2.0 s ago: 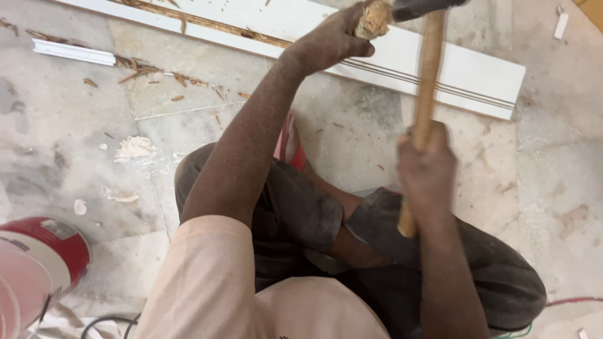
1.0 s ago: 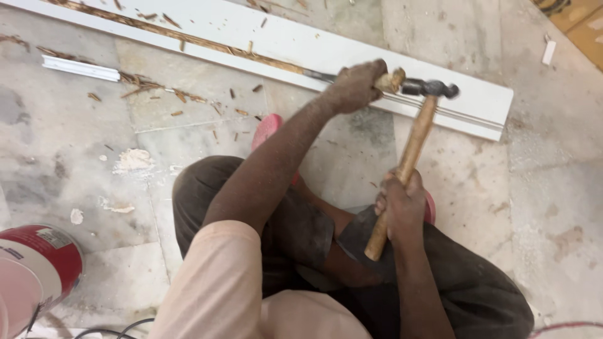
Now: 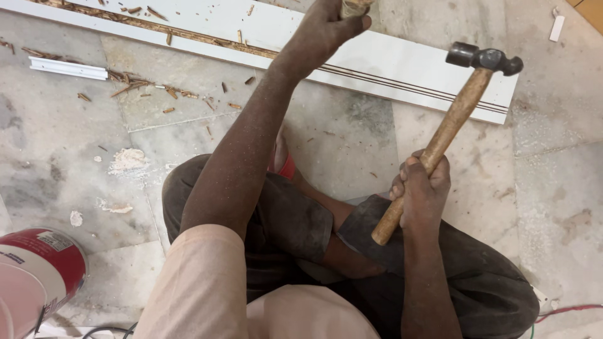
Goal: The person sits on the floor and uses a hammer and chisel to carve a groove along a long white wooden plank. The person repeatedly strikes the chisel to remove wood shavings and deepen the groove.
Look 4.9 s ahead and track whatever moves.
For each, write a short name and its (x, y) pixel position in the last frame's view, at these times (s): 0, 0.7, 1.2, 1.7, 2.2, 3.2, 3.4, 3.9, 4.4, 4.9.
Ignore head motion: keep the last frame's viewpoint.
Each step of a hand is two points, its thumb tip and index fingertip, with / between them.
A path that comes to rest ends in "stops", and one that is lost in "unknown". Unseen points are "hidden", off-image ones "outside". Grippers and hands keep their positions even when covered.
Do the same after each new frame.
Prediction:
ball-peen hammer with wooden handle: (449, 130) (439, 131) (422, 132) (429, 117) (572, 155) (463, 124) (456, 124) (431, 141) (405, 148) (427, 136)
chisel with worn wooden handle: (346, 14) (361, 32) (362, 35) (366, 42) (365, 43) (365, 50) (349, 58) (357, 58) (319, 56) outside
left hand: (368, 19)/(361, 8) (376, 43)/(374, 16) (374, 48)/(378, 22) (378, 58)/(382, 24) (377, 59)/(381, 25) (378, 64)/(379, 29) (380, 73)/(382, 40) (388, 75)/(392, 46) (348, 61)/(354, 49) outside
right hand: (412, 160)/(416, 158) (406, 161)/(408, 160) (394, 164)/(397, 160) (396, 163)/(400, 158) (464, 178)/(487, 156) (410, 160)/(420, 153) (411, 161)/(418, 156) (402, 165)/(408, 160) (389, 167)/(389, 164) (402, 160)/(403, 159)

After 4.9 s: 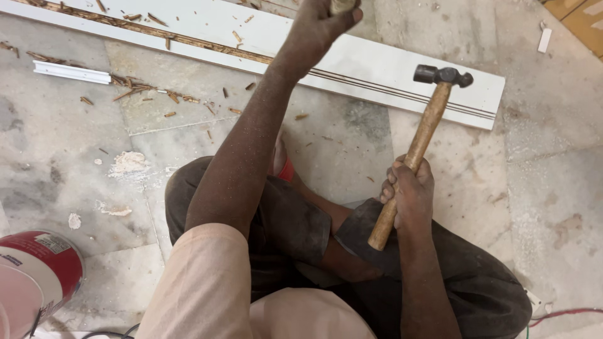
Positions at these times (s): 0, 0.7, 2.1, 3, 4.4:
ball-peen hammer with wooden handle: (421, 141) (412, 146) (566, 169) (445, 134) (418, 158)
chisel with worn wooden handle: (338, 9) (356, 36) (359, 51) (359, 54) (363, 75)
left hand: (360, 11)/(354, 6) (377, 48)/(372, 32) (373, 66)/(376, 41) (373, 67)/(370, 56) (389, 86)/(394, 66)
right hand: (398, 164)/(399, 163) (391, 166)/(393, 164) (474, 154)/(500, 148) (409, 161)/(416, 155) (407, 174)/(410, 170)

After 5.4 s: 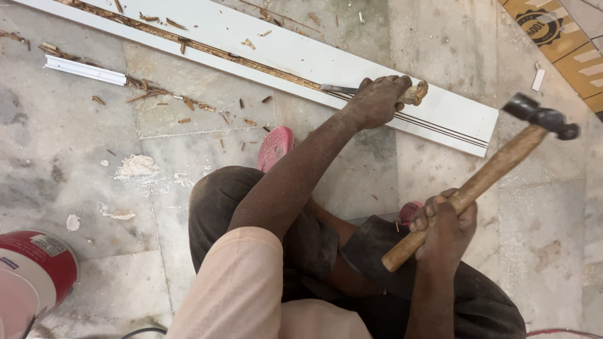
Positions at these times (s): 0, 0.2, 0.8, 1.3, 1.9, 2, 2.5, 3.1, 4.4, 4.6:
ball-peen hammer with wooden handle: (485, 177) (475, 178) (429, 173) (415, 169) (423, 177) (448, 176) (441, 176) (434, 173) (412, 188) (406, 188)
chisel with worn wooden handle: (374, 92) (375, 91) (375, 94) (371, 91) (364, 92) (366, 91) (365, 93) (371, 91) (378, 60) (378, 65)
left hand: (401, 104)/(408, 85) (400, 104)/(406, 86) (393, 107)/(406, 85) (391, 106)/(401, 90) (386, 105)/(392, 89) (385, 105)/(393, 91) (384, 103)/(394, 89) (390, 102)/(397, 86) (393, 69)/(387, 55) (395, 74)/(390, 63)
right hand: (441, 199)/(446, 196) (435, 202)/(439, 199) (415, 191)/(419, 188) (415, 192)/(418, 189) (406, 193)/(407, 191) (409, 193)/(412, 189) (417, 200)/(418, 196) (411, 194)/(414, 189) (394, 201)/(395, 199) (389, 200)/(389, 197)

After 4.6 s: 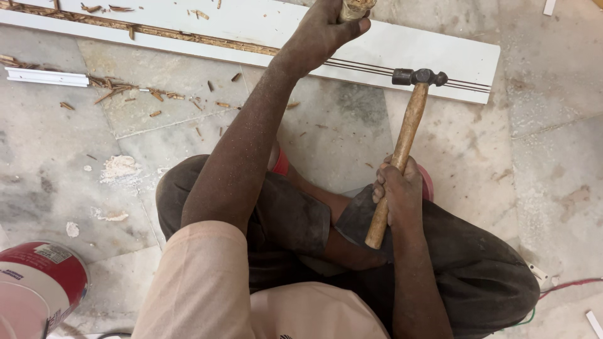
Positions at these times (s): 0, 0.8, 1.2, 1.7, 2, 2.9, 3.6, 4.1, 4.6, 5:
ball-peen hammer with wooden handle: (402, 149) (437, 109) (400, 104) (402, 108) (518, 127) (409, 122) (451, 130) (414, 142) (435, 141) (420, 142)
chisel with worn wooden handle: (346, 16) (348, 36) (344, 34) (345, 32) (347, 34) (352, 37) (356, 52) (337, 53) (378, 48) (341, 6)
left hand: (366, 21)/(360, 10) (365, 48)/(367, 20) (364, 46)/(365, 23) (362, 45)/(363, 31) (360, 45)/(356, 42) (367, 49)/(368, 23) (379, 66)/(384, 44) (370, 68)/(377, 50) (404, 55)/(405, 25) (362, 11)/(353, 13)
right hand: (384, 165)/(386, 161) (403, 152)/(406, 146) (386, 143)/(394, 138) (389, 148)/(399, 140) (431, 152)/(451, 141) (395, 148)/(400, 144) (404, 160)/(410, 155) (399, 160)/(401, 156) (407, 159)/(411, 156) (397, 161)/(399, 158)

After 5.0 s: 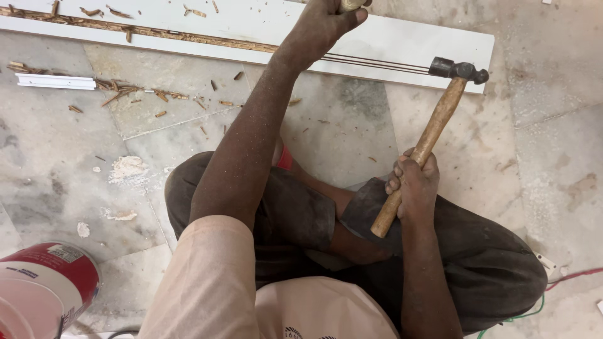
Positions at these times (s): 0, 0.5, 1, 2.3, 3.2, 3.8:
ball-peen hammer with wooden handle: (428, 139) (426, 141) (431, 130) (507, 105) (433, 117) (457, 111)
chisel with worn wooden handle: (345, 8) (352, 19) (353, 23) (352, 23) (366, 34) (363, 41)
left hand: (366, 11)/(357, 14) (371, 25)/(357, 32) (371, 31)/(372, 22) (368, 34)/(368, 23) (378, 45)/(377, 15) (384, 46)/(390, 25)
right hand: (405, 159)/(407, 156) (403, 159)/(406, 157) (405, 158)/(409, 153) (449, 128)/(467, 120) (409, 147)/(416, 141) (425, 149)/(430, 139)

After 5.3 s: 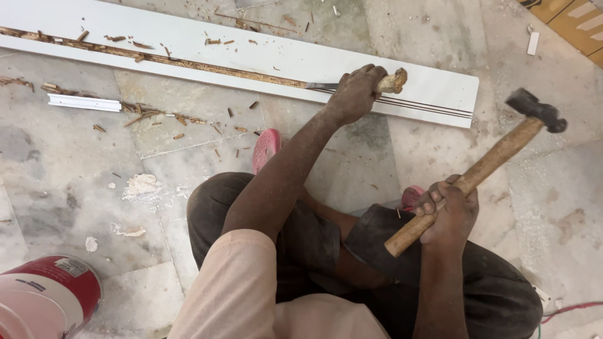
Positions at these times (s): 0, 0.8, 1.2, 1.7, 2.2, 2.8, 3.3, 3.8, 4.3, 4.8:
ball-peen hammer with wooden handle: (481, 171) (418, 156) (412, 161) (430, 148) (432, 156) (394, 174) (392, 173) (390, 172) (389, 171) (424, 135)
chisel with worn wooden handle: (358, 86) (365, 81) (360, 85) (353, 82) (343, 84) (338, 51) (346, 58) (353, 64) stops
left hand: (373, 92)/(383, 78) (385, 90)/(387, 70) (382, 91)/(388, 74) (371, 95)/(378, 80) (359, 89)/(365, 77) (350, 57)/(346, 61) (363, 66)/(355, 69) (370, 70)/(353, 76) stops
right hand: (441, 185)/(448, 180) (404, 177)/(412, 171) (394, 181)/(398, 175) (404, 176)/(408, 171) (394, 174)/(400, 169) (379, 189)/(381, 185) (376, 188)/(379, 185) (375, 189)/(377, 185) (374, 189)/(376, 185) (398, 173)/(404, 167)

